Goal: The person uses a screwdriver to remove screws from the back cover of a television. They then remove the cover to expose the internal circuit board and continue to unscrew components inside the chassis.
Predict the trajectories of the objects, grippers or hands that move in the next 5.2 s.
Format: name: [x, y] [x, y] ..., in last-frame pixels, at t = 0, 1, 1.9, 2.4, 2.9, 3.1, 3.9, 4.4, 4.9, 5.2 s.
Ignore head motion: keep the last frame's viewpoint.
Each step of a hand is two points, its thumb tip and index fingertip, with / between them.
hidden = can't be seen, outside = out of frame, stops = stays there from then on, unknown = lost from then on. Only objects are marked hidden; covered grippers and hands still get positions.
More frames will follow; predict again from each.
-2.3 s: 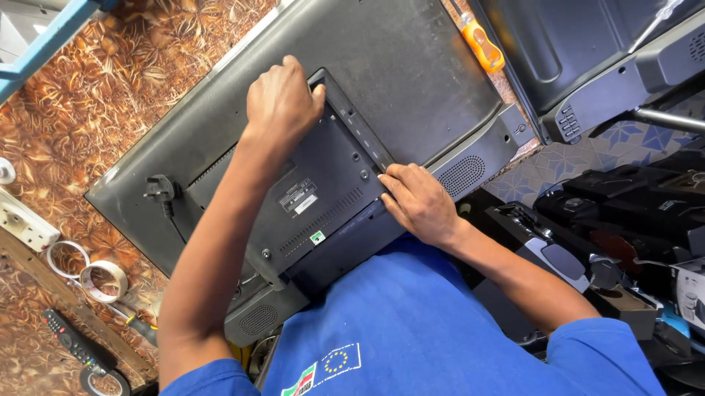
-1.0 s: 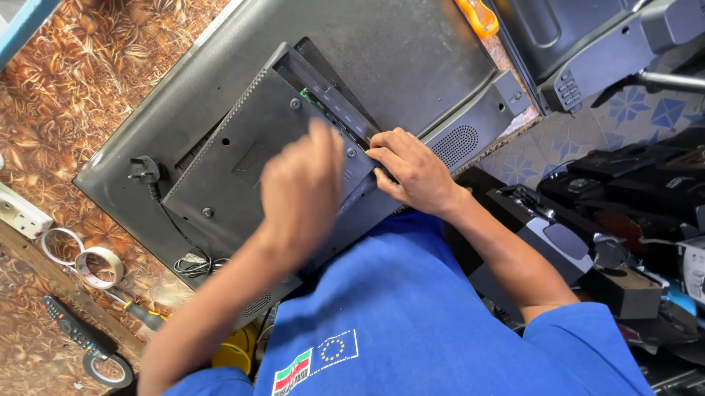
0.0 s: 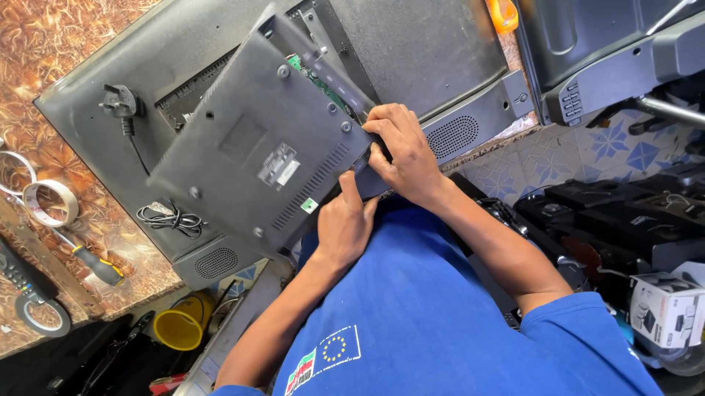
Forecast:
black plastic TV back cover: [264, 145] [44, 165] [61, 106] [59, 114] stops
orange-handled screwdriver: [501, 13] [501, 13] outside outside [486, 66] [467, 119] [406, 152] [377, 93] [336, 33] [319, 60]
black power cord: [173, 219] [173, 219] [173, 219] [158, 214] [149, 216] stops
left hand: [378, 198]/[352, 174] [176, 213]/[163, 201] [119, 150]/[102, 145] [197, 182]/[203, 192] [185, 200]/[184, 218] [195, 197]/[193, 195] [222, 146]/[226, 159] [228, 150]/[232, 157] stops
right hand: [371, 139]/[366, 128] [91, 157]/[83, 142] [485, 15]/outside outside unknown

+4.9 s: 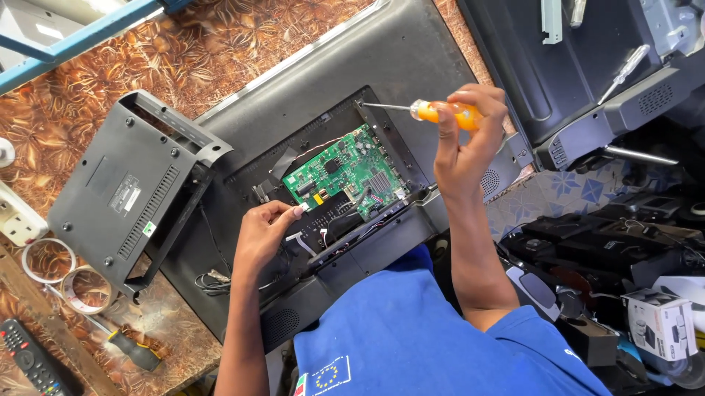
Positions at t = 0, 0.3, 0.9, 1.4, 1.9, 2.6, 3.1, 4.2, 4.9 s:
orange-handled screwdriver: [438, 113] [430, 132] [414, 126] [437, 141] [439, 148] [425, 116] [401, 129] [403, 119] [446, 132]
left hand: [301, 212]/[301, 218] [301, 212]/[301, 217] [286, 208]/[294, 212] [222, 223]/[253, 204] [243, 233]/[237, 238] [245, 240]/[242, 238] [266, 214]/[267, 215] [402, 135]/[383, 125] [350, 126]/[370, 132]
right hand: [445, 108]/[459, 96] [429, 126]/[445, 106] [410, 123]/[422, 104] [416, 157]/[437, 135] [415, 166]/[440, 135] [409, 113]/[426, 96] [395, 134]/[402, 123] [388, 100]/[395, 83] [447, 111]/[460, 105]

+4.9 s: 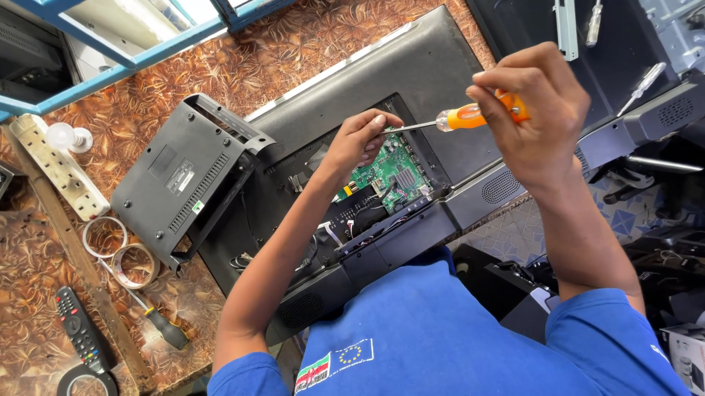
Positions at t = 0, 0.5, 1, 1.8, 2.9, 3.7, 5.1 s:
orange-handled screwdriver: [469, 117] [421, 154] [378, 156] [458, 162] [480, 174] [481, 187] [498, 173]
left hand: [382, 118]/[400, 125] [313, 183]/[314, 190] [323, 205]/[323, 213] [337, 201]/[328, 209] [375, 233]/[360, 236] [404, 218]/[390, 220] [418, 156]/[414, 176]
right hand: [471, 84]/[482, 78] [421, 119]/[429, 114] [374, 126]/[377, 120] [459, 120]/[465, 121] [483, 136]/[489, 138] [475, 198]/[482, 163] [499, 161]/[510, 156]

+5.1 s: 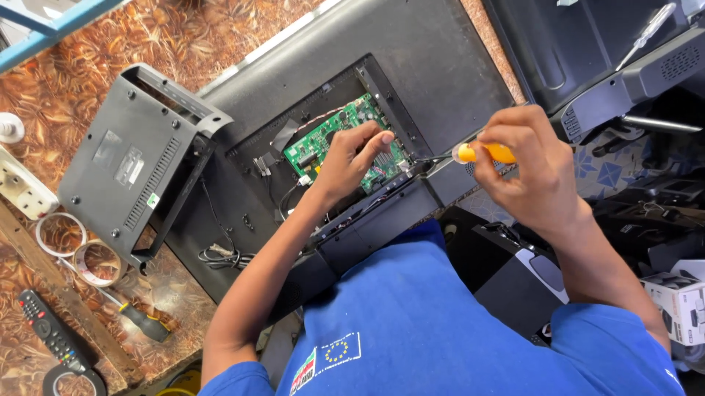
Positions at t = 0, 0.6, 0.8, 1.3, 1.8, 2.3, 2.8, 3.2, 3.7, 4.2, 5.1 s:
orange-handled screwdriver: [476, 153] [540, 141] [501, 140] [492, 142] [465, 163] [456, 155] [465, 143] [467, 134] [522, 117] [489, 58] [416, 46]
left hand: [388, 133]/[386, 154] [389, 115]/[366, 151] [358, 104]/[358, 142] [363, 108]/[368, 142] [405, 121]/[409, 138] [433, 158]/[433, 160] [452, 161]/[449, 140] [449, 156]/[436, 143] [423, 104]/[414, 119] [334, 100]/[334, 138] [317, 130]/[323, 165]
right hand: [478, 138]/[489, 133] [568, 130]/[592, 133] [519, 129]/[530, 129] [508, 128]/[518, 127] [473, 167]/[470, 157] [483, 170]/[449, 180] [489, 149]/[468, 142] [477, 147]/[468, 126] [538, 120]/[555, 115] [506, 57]/[515, 50] [427, 55]/[425, 48]

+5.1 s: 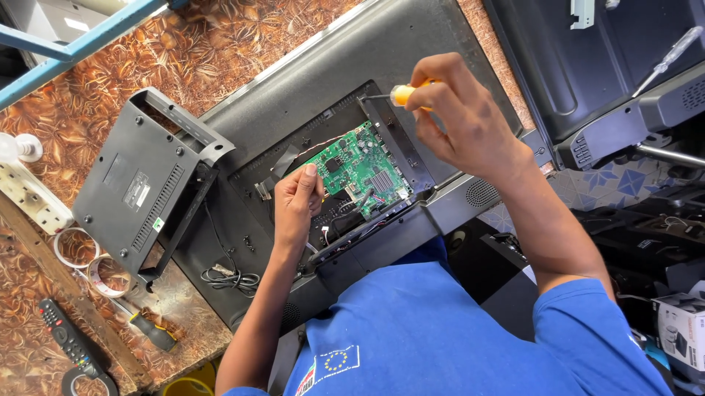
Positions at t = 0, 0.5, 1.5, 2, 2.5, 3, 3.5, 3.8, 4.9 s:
orange-handled screwdriver: [408, 96] [398, 106] [389, 68] [385, 48] [419, 74] [436, 203] [486, 234] [478, 228] [452, 244]
left hand: [312, 167]/[319, 199] [316, 173]/[317, 205] [376, 90]/[369, 109] [368, 92]/[362, 87] [332, 92]/[345, 82] [320, 161]/[303, 195] [296, 249]/[303, 259] [318, 266]/[312, 261] [323, 261]/[323, 261]
right hand: [420, 102]/[416, 100] [394, 104]/[399, 98] [371, 65]/[384, 72] [371, 70]/[360, 52] [415, 71]/[414, 56] [454, 202]/[479, 190] [504, 222]/[519, 224] [497, 217]/[506, 219] [462, 250]/[463, 244]

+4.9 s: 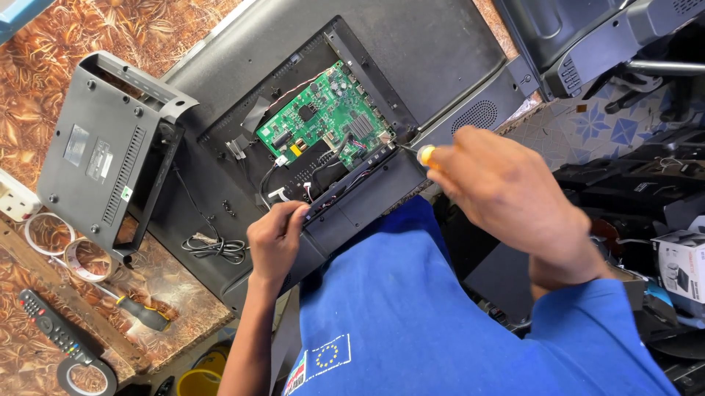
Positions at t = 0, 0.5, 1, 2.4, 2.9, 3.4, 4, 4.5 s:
orange-handled screwdriver: [433, 157] [420, 138] [436, 130] [491, 133] [389, 209] [314, 238] [312, 235] [277, 264]
left hand: [304, 207]/[304, 209] [385, 149]/[400, 142] [416, 139]/[418, 136] [308, 175]/[323, 187] [295, 186]/[284, 223] [255, 195]/[272, 207] [252, 198]/[270, 209] [263, 207]/[274, 214]
right hand: [444, 162]/[445, 155] [439, 140]/[409, 152] [452, 145]/[424, 119] [514, 121]/[509, 119] [415, 202]/[419, 194] [326, 226]/[316, 231] [328, 230]/[314, 234] [281, 281]/[278, 264]

